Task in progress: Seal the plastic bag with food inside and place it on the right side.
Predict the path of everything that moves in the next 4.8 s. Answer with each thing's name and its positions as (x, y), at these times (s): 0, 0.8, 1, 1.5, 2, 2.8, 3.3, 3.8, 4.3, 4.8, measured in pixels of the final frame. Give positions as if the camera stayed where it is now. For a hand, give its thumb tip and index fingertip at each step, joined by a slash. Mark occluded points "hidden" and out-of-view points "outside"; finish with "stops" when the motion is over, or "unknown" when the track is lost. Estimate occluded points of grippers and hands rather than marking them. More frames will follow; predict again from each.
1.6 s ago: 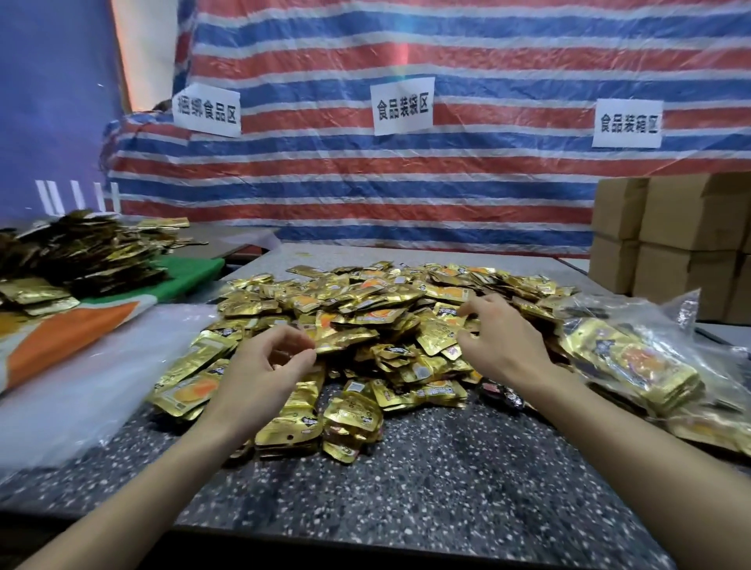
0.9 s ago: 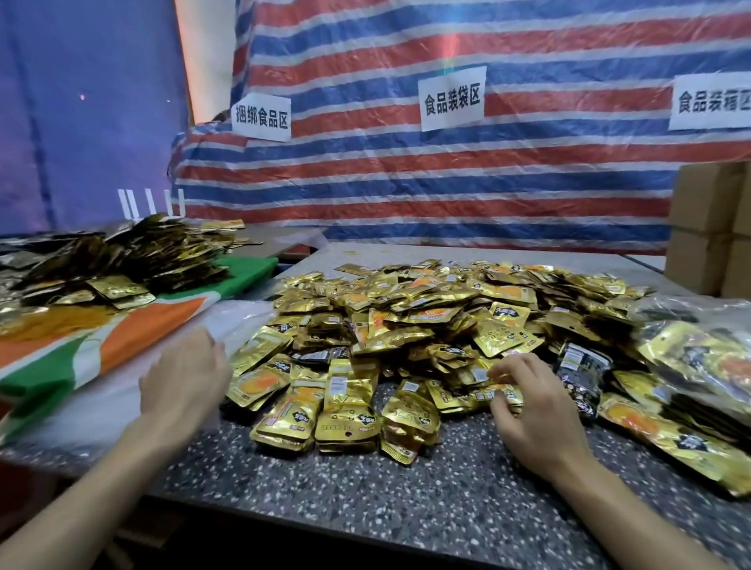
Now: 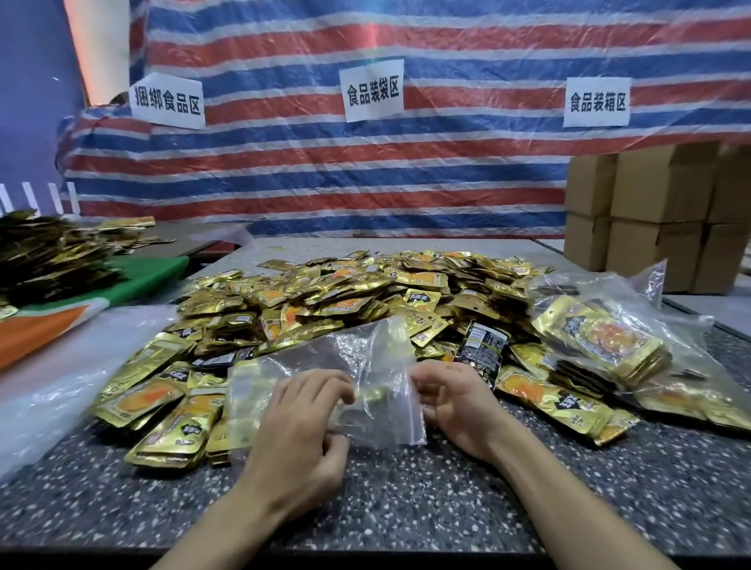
clear zip plastic bag: (329, 388) (330, 386) (317, 398) (307, 390) (305, 407) (279, 415) (285, 420) (366, 340) (395, 352) (419, 388)
bundle of gold food packets: hidden hidden hidden hidden (382, 299) (388, 417) (388, 413) (369, 325) (383, 392) (399, 429)
bundle of black food packets: (481, 351) (481, 351) (481, 351) (481, 351) (481, 351) (481, 351) (481, 351) (481, 351) (485, 351) (467, 326)
left hand: (337, 436)/(354, 413) (314, 360)/(328, 384) (308, 353)/(323, 380) (308, 354)/(323, 381) (308, 353)/(325, 376) (315, 352)/(333, 376) (316, 351)/(334, 377) (326, 301)/(334, 336) (346, 283)/(344, 324) (388, 303)/(383, 338)
right hand: (404, 378)/(404, 388) (441, 340)/(443, 364) (394, 368)/(391, 342) (370, 308)/(373, 313) (408, 244)/(412, 280) (353, 376)/(377, 361) (388, 448)/(382, 415) (429, 281)/(421, 303) (451, 360)/(495, 358) (470, 345)/(477, 325)

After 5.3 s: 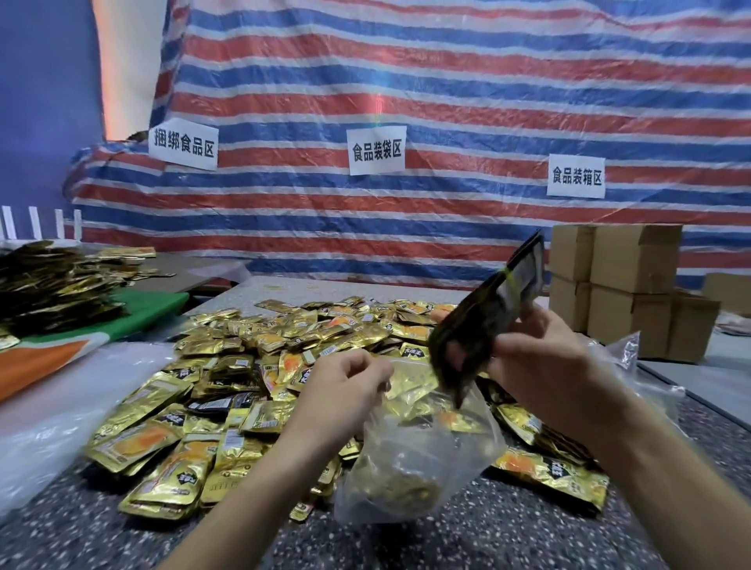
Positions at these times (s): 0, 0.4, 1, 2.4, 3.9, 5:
clear zip plastic bag: (417, 447) (408, 450) (395, 402) (375, 450) (428, 437) (420, 457)
bundle of gold food packets: (397, 484) (395, 499) (384, 465) (351, 510) (428, 507) (419, 523)
bundle of black food packets: (487, 315) (453, 411) (395, 392) (383, 479) (462, 465) (446, 462)
left hand: (392, 356)/(389, 391) (394, 344)/(391, 378) (342, 346)/(346, 329) (346, 339)/(350, 337) (370, 323)/(364, 338) (365, 341)/(364, 345)
right hand: (473, 360)/(459, 318) (453, 437)/(443, 405) (476, 366)/(439, 348) (451, 522)/(428, 446) (468, 341)/(476, 315) (362, 339)/(367, 343)

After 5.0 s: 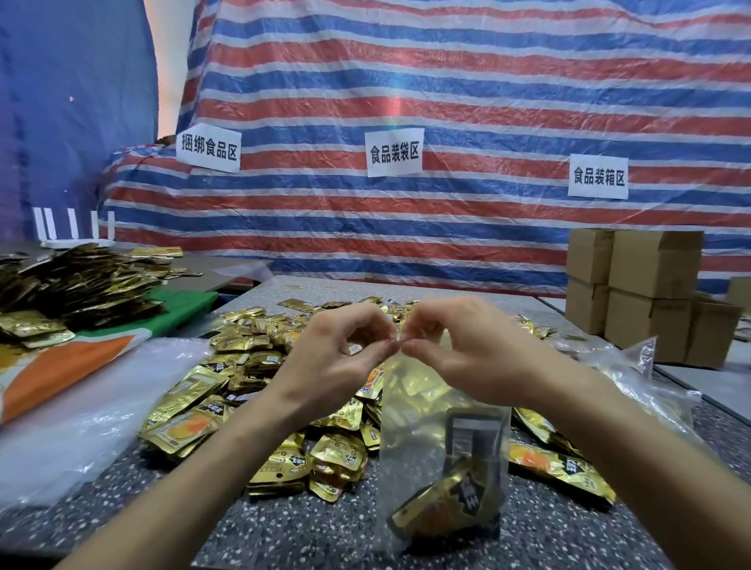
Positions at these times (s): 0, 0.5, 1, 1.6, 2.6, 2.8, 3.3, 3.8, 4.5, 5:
clear zip plastic bag: (446, 447) (443, 455) (443, 456) (444, 460) (444, 465) (444, 464) (438, 465) (432, 448) (430, 438) (419, 456)
bundle of gold food packets: (446, 503) (443, 509) (441, 513) (443, 520) (448, 521) (446, 521) (442, 524) (419, 523) (421, 513) (413, 526)
bundle of black food packets: (474, 447) (468, 444) (466, 446) (463, 445) (458, 448) (457, 449) (451, 450) (463, 460) (461, 463) (453, 464)
left hand: (396, 342)/(395, 346) (406, 352)/(409, 353) (411, 356)/(413, 356) (415, 361)/(417, 360) (415, 351)/(414, 352) (416, 352)/(413, 354) (414, 347)/(408, 355) (401, 327)/(402, 336) (391, 335)/(389, 345) (398, 347)/(403, 359)
right hand: (394, 341)/(398, 344) (405, 350)/(409, 354) (408, 359)/(418, 365) (415, 378)/(425, 370) (412, 369)/(416, 366) (412, 368)/(419, 371) (409, 360)/(412, 364) (411, 338)/(414, 345) (449, 348)/(452, 360) (390, 346)/(398, 350)

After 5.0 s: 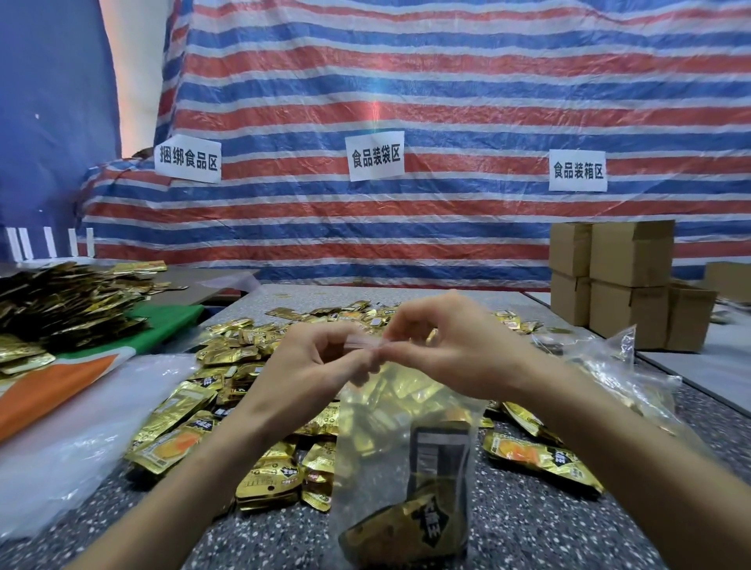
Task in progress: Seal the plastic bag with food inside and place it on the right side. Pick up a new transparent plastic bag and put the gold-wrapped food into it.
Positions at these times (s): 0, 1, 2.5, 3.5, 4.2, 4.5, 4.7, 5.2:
clear zip plastic bag: (405, 458) (409, 447) (412, 452) (571, 352) (563, 348) stops
bundle of black food packets: (439, 464) (444, 467) (445, 465) (563, 358) hidden hidden hidden (558, 361)
clear zip plastic bag: hidden hidden hidden hidden hidden (129, 406) (151, 396) (364, 402)
left hand: (380, 351)/(386, 363) (360, 343)/(366, 357) (376, 346)/(389, 350) (383, 402)/(393, 386) (161, 403)/(153, 401) (109, 444)/(112, 445) (136, 405)/(136, 407) (328, 483)/(366, 433)
right hand: (372, 350)/(381, 354) (424, 355)/(433, 361) (438, 540)/(422, 465) (503, 369)/(502, 391) (371, 402)/(372, 413) (363, 420)/(366, 428) (369, 411)/(372, 426) (409, 389)/(372, 413)

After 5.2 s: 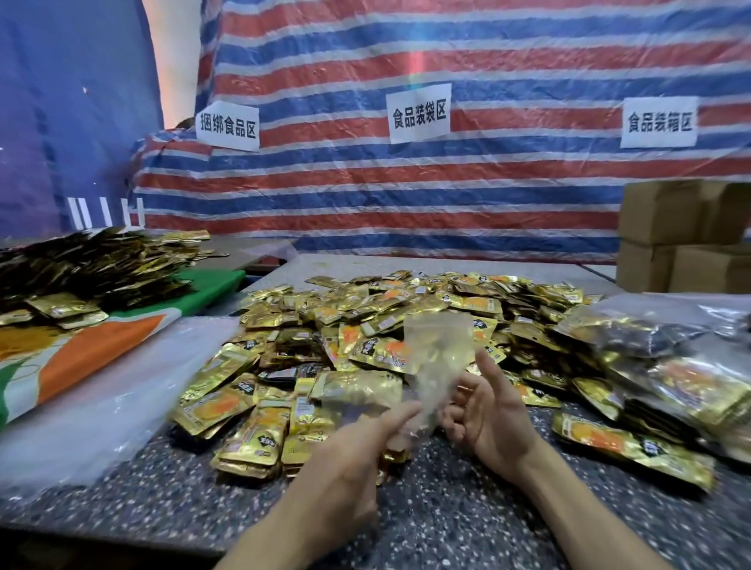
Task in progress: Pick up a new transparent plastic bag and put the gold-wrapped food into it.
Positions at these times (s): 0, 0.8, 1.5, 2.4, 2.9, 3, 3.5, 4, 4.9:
clear zip plastic bag: (422, 370) (415, 460) (401, 446) (407, 351) (379, 380) (371, 387) (358, 410) (395, 407) (406, 444)
bundle of gold food packets: (381, 353) (381, 353) (381, 353) (381, 353) (381, 353) (381, 353) (387, 351) (463, 284) (437, 402)
left hand: (381, 457)/(426, 405) (396, 411)/(393, 484) (409, 446)/(409, 470) (373, 342)/(350, 354) (322, 366)/(350, 347) (331, 384)/(350, 358) (331, 419)/(339, 376) (378, 415)/(385, 363) (410, 341)/(413, 344)
right hand: (477, 358)/(426, 384) (406, 448)/(398, 441) (392, 436)/(407, 460) (418, 363)/(438, 364) (436, 327)/(440, 324) (426, 365)/(429, 336) (390, 366)/(403, 353) (513, 284)/(488, 304) (464, 330)/(453, 362)

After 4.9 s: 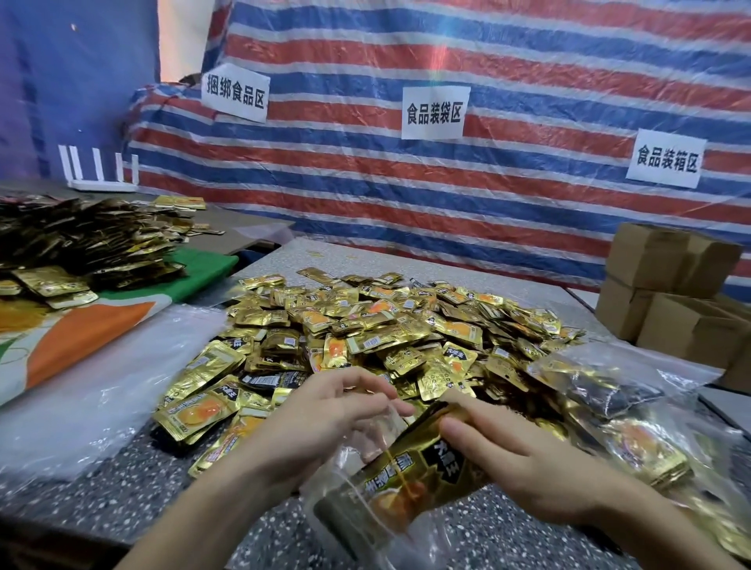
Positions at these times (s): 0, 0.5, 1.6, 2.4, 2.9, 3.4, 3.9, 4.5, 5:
clear zip plastic bag: (373, 499) (424, 443) (394, 429) (365, 454) (393, 439) (407, 433) (417, 456) (412, 420) (416, 414)
bundle of gold food packets: (405, 479) (431, 434) (393, 467) (381, 501) (398, 502) (403, 484) (398, 489) (422, 467) (412, 468)
bundle of gold food packets: hidden hidden hidden (421, 413) (458, 369) (474, 299) (436, 392) (439, 388) (425, 411)
left hand: (389, 401)/(392, 400) (374, 397)/(377, 436) (387, 335)/(362, 381) (367, 355)/(378, 365) (384, 343)/(392, 349) (391, 330)/(394, 337) (397, 329)/(399, 343) (388, 322)/(388, 332) (385, 329)/(385, 337)
right hand: (439, 413)/(425, 430) (454, 393)/(448, 403) (479, 418)/(431, 370) (410, 430)/(405, 393) (471, 344)/(460, 359) (524, 304)/(506, 302) (434, 376)/(446, 366) (448, 402)/(438, 366) (463, 447)/(440, 362)

